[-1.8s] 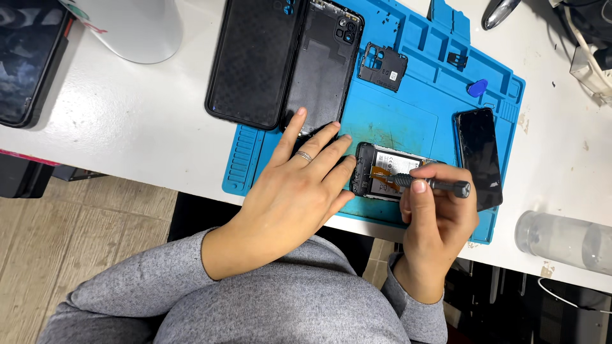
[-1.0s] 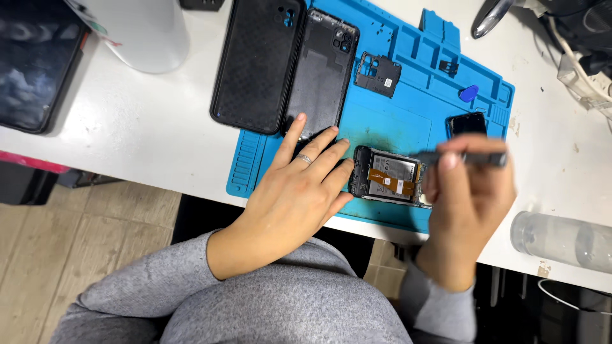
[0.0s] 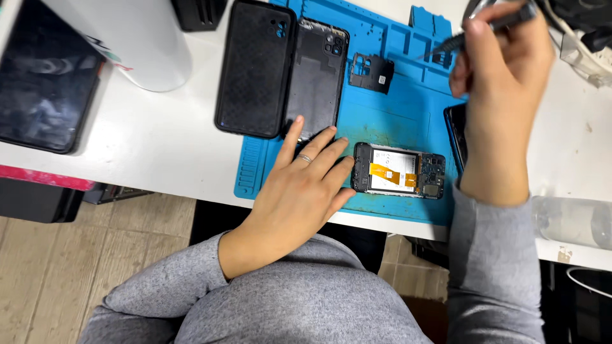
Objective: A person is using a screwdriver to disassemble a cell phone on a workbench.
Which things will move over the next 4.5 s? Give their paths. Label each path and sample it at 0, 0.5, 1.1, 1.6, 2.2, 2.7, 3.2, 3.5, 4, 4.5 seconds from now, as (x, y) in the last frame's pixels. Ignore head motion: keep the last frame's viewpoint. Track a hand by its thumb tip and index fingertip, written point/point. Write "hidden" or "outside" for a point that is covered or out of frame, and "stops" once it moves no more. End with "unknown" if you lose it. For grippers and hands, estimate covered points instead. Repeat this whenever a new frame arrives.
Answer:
gray precision screwdriver: (473, 34) (426, 133) (417, 139) (409, 139) (414, 140) (414, 135) (414, 138) (419, 138) (423, 137) (421, 145)
right hand: (471, 19)/(476, 27) (419, 126)/(423, 129) (406, 131)/(411, 137) (398, 141)/(407, 135) (408, 138)/(407, 134) (404, 139)/(403, 131) (405, 141)/(405, 134) (402, 136)/(419, 132) (420, 128)/(423, 131) (425, 132)/(427, 140)

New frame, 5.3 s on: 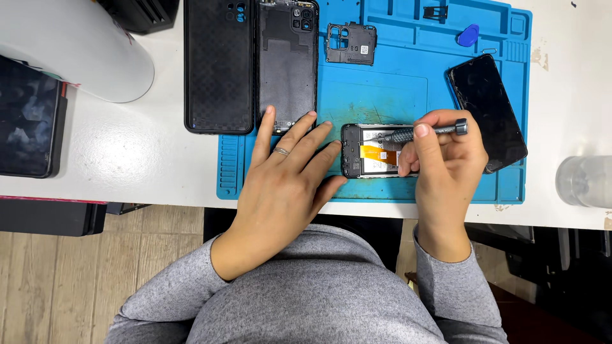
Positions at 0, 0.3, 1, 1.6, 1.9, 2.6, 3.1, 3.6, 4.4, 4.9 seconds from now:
gray precision screwdriver: (414, 134) (415, 131) (421, 137) (413, 140) (417, 140) outside outside (527, 9) (419, 174) (416, 169)
left hand: (348, 174)/(338, 147) (347, 174)/(337, 148) (346, 173)/(337, 146) (345, 174)/(336, 148) (344, 174)/(335, 149) (342, 180)/(337, 150) (341, 185)/(333, 156) (343, 182)/(333, 153) stops
right hand: (423, 122)/(424, 129) (425, 118)/(424, 127) (435, 123)/(432, 130) (427, 124)/(425, 132) (433, 126)/(430, 132) outside outside outside (428, 177)/(422, 163) (423, 168)/(426, 161)

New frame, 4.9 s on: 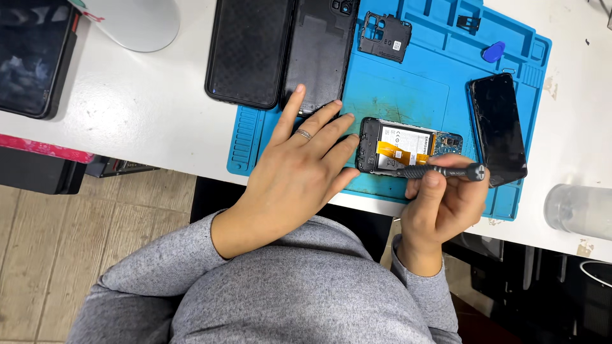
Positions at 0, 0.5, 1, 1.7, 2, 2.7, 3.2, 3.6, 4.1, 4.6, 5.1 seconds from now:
gray precision screwdriver: (430, 172) (424, 175) (430, 188) (376, 221) (377, 220) (376, 219) (375, 218) (375, 218) (377, 217) (377, 216) (519, 163)
right hand: (440, 172)/(440, 166) (428, 176)/(429, 168) (441, 189)/(436, 181) (369, 242)/(373, 228) (370, 238)/(374, 226) (369, 238)/(372, 226) (368, 235)/(372, 224) (369, 236)/(373, 225) (370, 236)/(374, 224) (372, 236)/(375, 222) (532, 167)/(527, 158)

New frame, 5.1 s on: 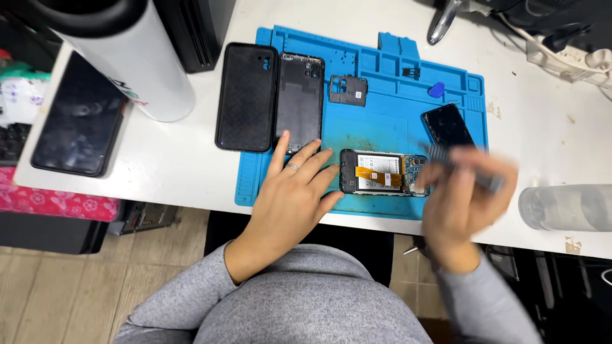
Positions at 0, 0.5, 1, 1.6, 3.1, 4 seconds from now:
gray precision screwdriver: (454, 164) (391, 40) (406, 37) (418, 199) (386, 200) (365, 172)
right hand: (463, 166)/(459, 160) (398, 28)/(390, 31) (416, 24)/(409, 33) (428, 208)/(429, 197) (384, 203)/(383, 192) (350, 182)/(357, 170)

